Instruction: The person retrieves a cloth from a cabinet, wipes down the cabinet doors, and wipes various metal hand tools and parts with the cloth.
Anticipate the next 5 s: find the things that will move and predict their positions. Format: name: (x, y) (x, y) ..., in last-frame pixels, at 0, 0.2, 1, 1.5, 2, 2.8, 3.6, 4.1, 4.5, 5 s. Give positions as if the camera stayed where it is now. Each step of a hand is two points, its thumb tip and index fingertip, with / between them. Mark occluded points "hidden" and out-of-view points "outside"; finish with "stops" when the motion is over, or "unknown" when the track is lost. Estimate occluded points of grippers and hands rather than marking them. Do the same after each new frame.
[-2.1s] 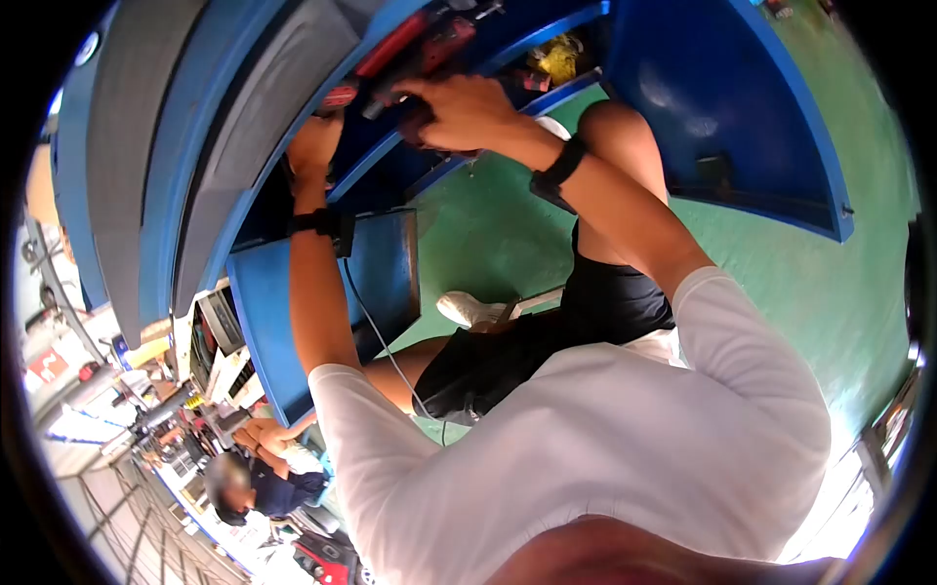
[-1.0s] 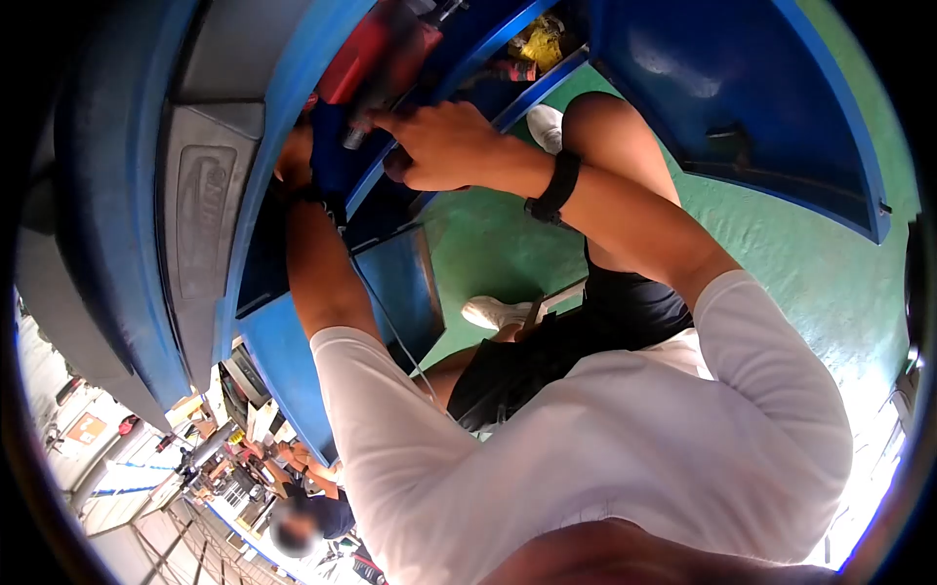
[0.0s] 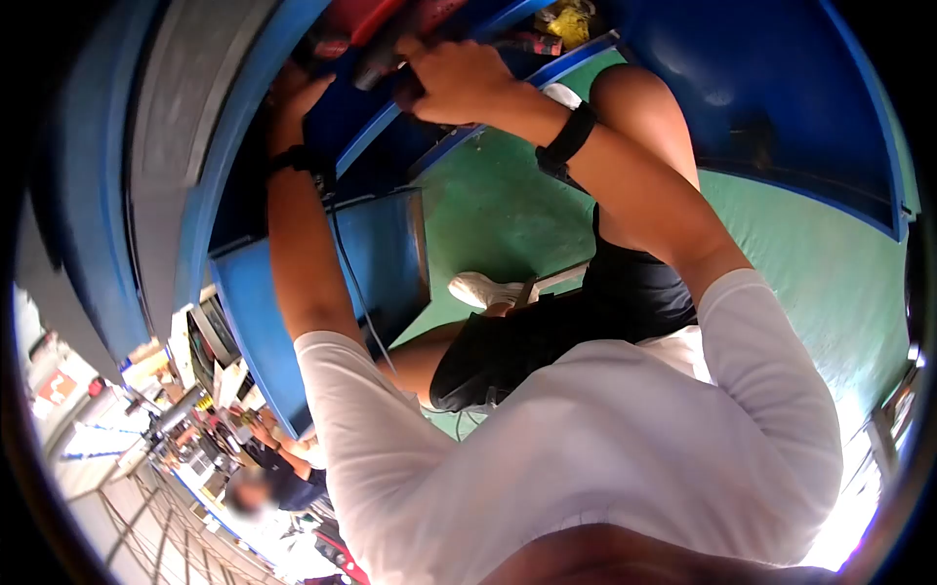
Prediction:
maroon cloth: (410, 97) (393, 89) (394, 139) (780, 396) (849, 270) (868, 260) (262, 258) (368, 197) (320, 214) (426, 154)
blue cabinet door with stickers: (325, 290) (325, 290) (319, 300) (362, 273) (364, 184) (358, 141) (354, 143) (395, 114) (382, 120) (361, 140)
plain blue cabinet door: (761, 105) (761, 105) (761, 105) (762, 82) (763, 49) (765, 42) (747, 61) stops
left hand: (322, 73)/(292, 49) (345, 95)/(299, 62) (300, 422)/(276, 421) (402, 414)/(350, 420) (395, 251)/(317, 217) (424, 167)/(346, 126) (265, 266)/(250, 278) (363, 201)/(350, 203) (309, 223)/(296, 226) (417, 164)/(441, 162)
right hand: (410, 96)/(405, 52) (400, 99)/(410, 50) (369, 136)/(357, 98) (803, 417)/(879, 377) (862, 278)/(901, 218) unknown

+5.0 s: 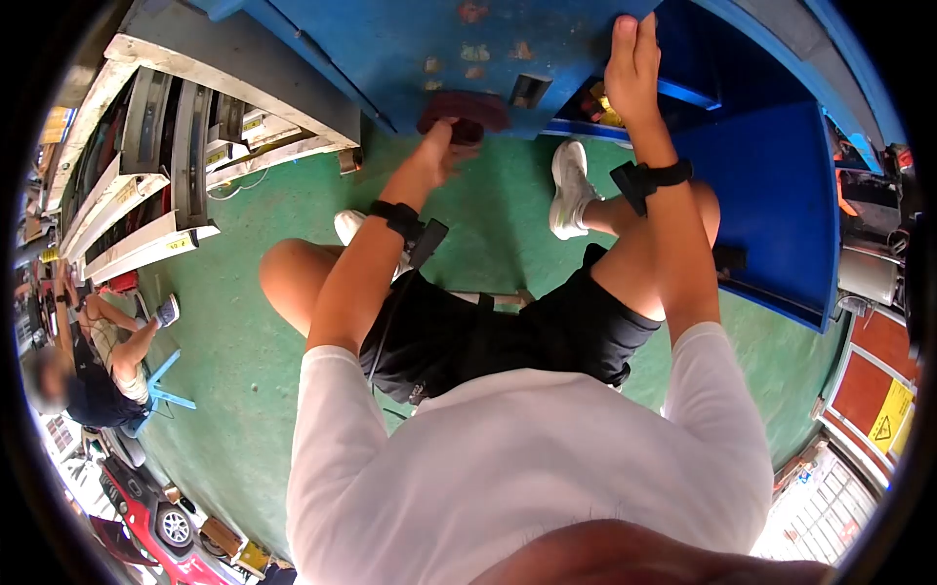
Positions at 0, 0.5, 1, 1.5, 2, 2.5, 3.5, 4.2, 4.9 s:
maroon cloth: (463, 116) (506, 116) (602, 75) (588, 73) (469, 36) (514, 31) (315, 50) (305, 79) (323, 68)
left hand: (454, 117)/(463, 132) (507, 117)/(507, 123) (563, 120)/(563, 101) (548, 104)/(544, 67) (454, 52)/(466, 2) (489, 76)/(499, 27) (333, 85)/(332, 67) (278, 105)/(319, 73) (330, 87)/(292, 56)
right hand: (622, 27)/(631, 7) (547, 141)/(524, 107) (634, 68)/(647, 44) (613, 80)/(620, 48) (556, 123)/(522, 74) (546, 42)/outside (311, 90)/(303, 66) (304, 102)/(304, 80) (371, 101)/(355, 81)

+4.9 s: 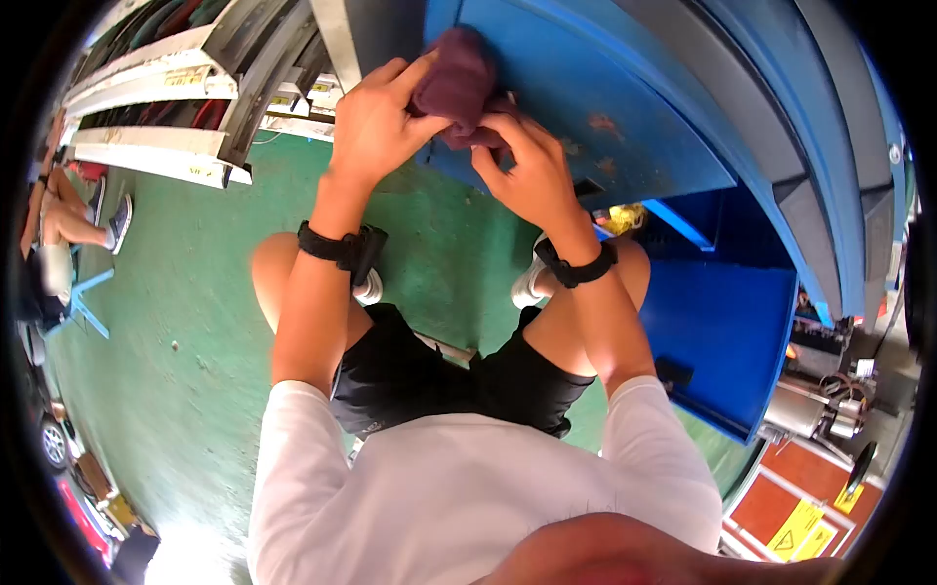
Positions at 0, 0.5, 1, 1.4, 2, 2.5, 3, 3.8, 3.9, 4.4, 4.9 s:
maroon cloth: (458, 88) (474, 102) (438, 96) (416, 108) (556, 148) (593, 198) (595, 176) (475, 165) (467, 172) (441, 150) (540, 190)
blue cabinet door with stickers: (578, 124) (578, 124) (578, 124) (578, 124) (578, 124) (578, 124) (578, 124) (571, 137) (569, 141) (575, 152) (582, 152)
left hand: (453, 109)/(437, 57) (486, 106)/(451, 51) (396, 92)/(420, 84) (379, 76)/(412, 72) (511, 121)/(548, 117) (577, 222)/(593, 193) (558, 153)/(594, 160) (468, 143)/(468, 140) (456, 148)/(463, 148) (443, 133)/(442, 130) (544, 167)/(558, 172)
right hand: (481, 145)/(481, 119) (495, 168)/(493, 147) (455, 137)/(456, 90) (446, 141)/(441, 112) (595, 161)/(609, 140) (609, 218)/(624, 202) (619, 196)/(640, 177) (700, 183)/(725, 192) (695, 182)/(714, 183) (703, 191)/(708, 181) (704, 194)/(704, 182)

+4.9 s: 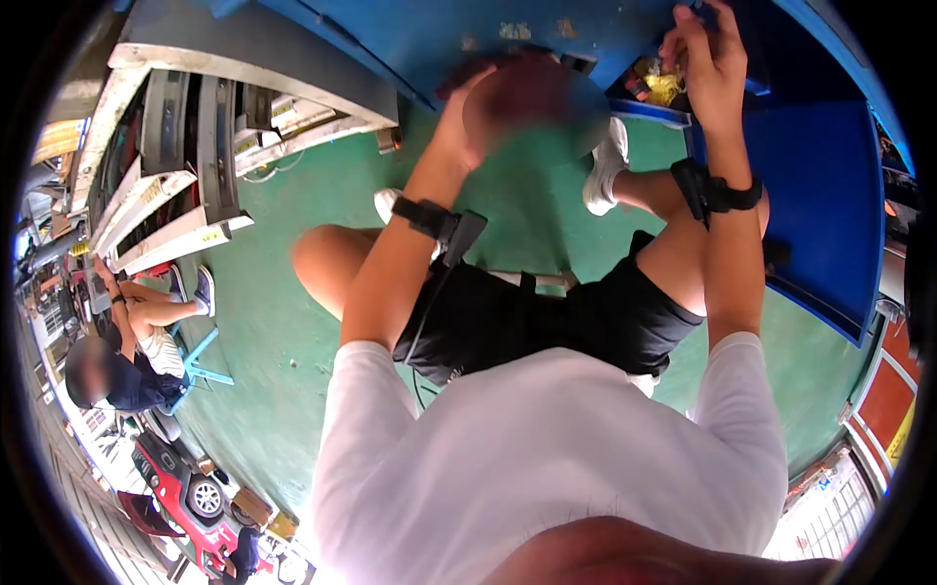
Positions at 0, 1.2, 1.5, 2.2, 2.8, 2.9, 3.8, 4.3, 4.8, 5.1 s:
maroon cloth: (515, 91) (625, 47) (658, 64) (665, 66) (698, 70) (699, 73) (851, 386) (812, 352) (758, 313) (731, 200)
blue cabinet door with stickers: (509, 32) (496, 13) (503, 19) (498, 14) (497, 23) (500, 26) (495, 17) (477, 35) stops
plain blue cabinet door: (817, 208) (817, 208) (817, 208) (817, 208) (817, 208) (817, 208) (822, 210) (807, 204) (776, 187) (747, 132)
left hand: (502, 67)/(528, 64) (546, 75)/(550, 46) (557, 73)/(552, 61) (590, 89)/(579, 67) (588, 113)/(579, 80) (585, 118)/(576, 87) (581, 111)/(574, 73) (583, 164)/(599, 141) (529, 149)/(552, 132) (515, 130)/(517, 130)
right hand: (692, 12)/(688, 0) (730, 38)/(679, 8) (728, 30)/(690, 16) (663, 50)/(662, 25) (710, 62)/(697, 31) (711, 52)/(701, 24) (848, 376)/(888, 395) (832, 342)/(837, 342) (774, 276)/(814, 275) (725, 162)/(819, 157)

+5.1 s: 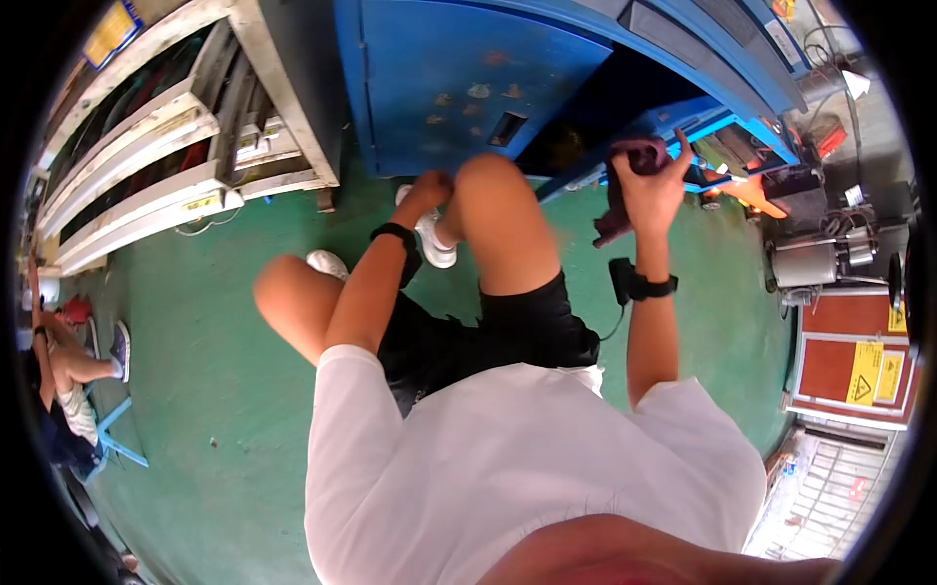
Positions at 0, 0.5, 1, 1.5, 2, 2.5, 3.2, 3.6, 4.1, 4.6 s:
maroon cloth: (630, 175) (594, 127) (506, 122) (148, 210) (223, 202) (163, 201) (207, 201) (172, 201) (186, 182) (314, 151)
plain blue cabinet door: (632, 143) (634, 121) (626, 123) stops
left hand: (451, 184)/(452, 185) (445, 193)/(450, 190) (437, 194)/(433, 193) (346, 208)/(358, 204) (273, 258)/(285, 237) (170, 214)/(143, 185) (182, 215)/(178, 164) (176, 220)/(164, 175) (199, 207)/(179, 170) (309, 151)/(255, 123)
right hand: (622, 151)/(679, 133) (589, 113)/(637, 83) (491, 114)/(528, 76) (166, 202)/(136, 203) (231, 184)/(205, 169) (296, 285)/(290, 280) (362, 198)/(375, 216) (365, 189)/(385, 215) (381, 115)/(382, 159) (379, 195)/(331, 113)

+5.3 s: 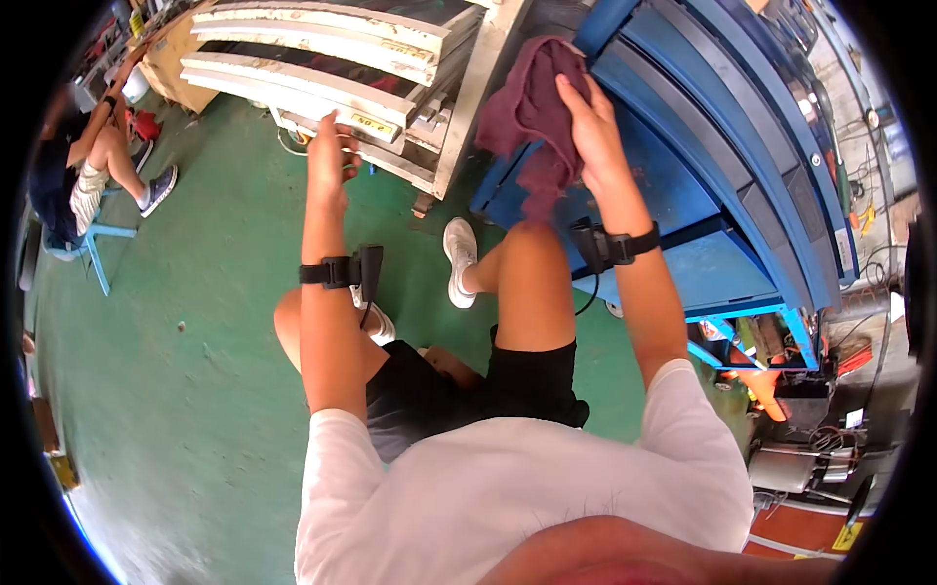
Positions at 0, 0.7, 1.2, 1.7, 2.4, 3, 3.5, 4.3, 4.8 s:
maroon cloth: (536, 117) (401, 182) (312, 159) (278, 127) (294, 139) (270, 124) (262, 117) (286, 132) (295, 145)
left hand: (336, 114)/(350, 130) (409, 178)/(395, 173) (287, 139)/(300, 131) (250, 119)/(265, 110) (281, 149)/(287, 119) (276, 133)/(262, 113) (270, 126)/(257, 112) (279, 137)/(273, 115) (274, 113)/(268, 109)
right hand: (562, 78)/(550, 70) (398, 150)/(382, 150) (398, 143)/(371, 166) (429, 126)/(402, 137) (430, 112)/(394, 124) (416, 112)/(380, 134) (420, 113)/(374, 132) (410, 125)/(379, 122) (415, 118)/(386, 123)

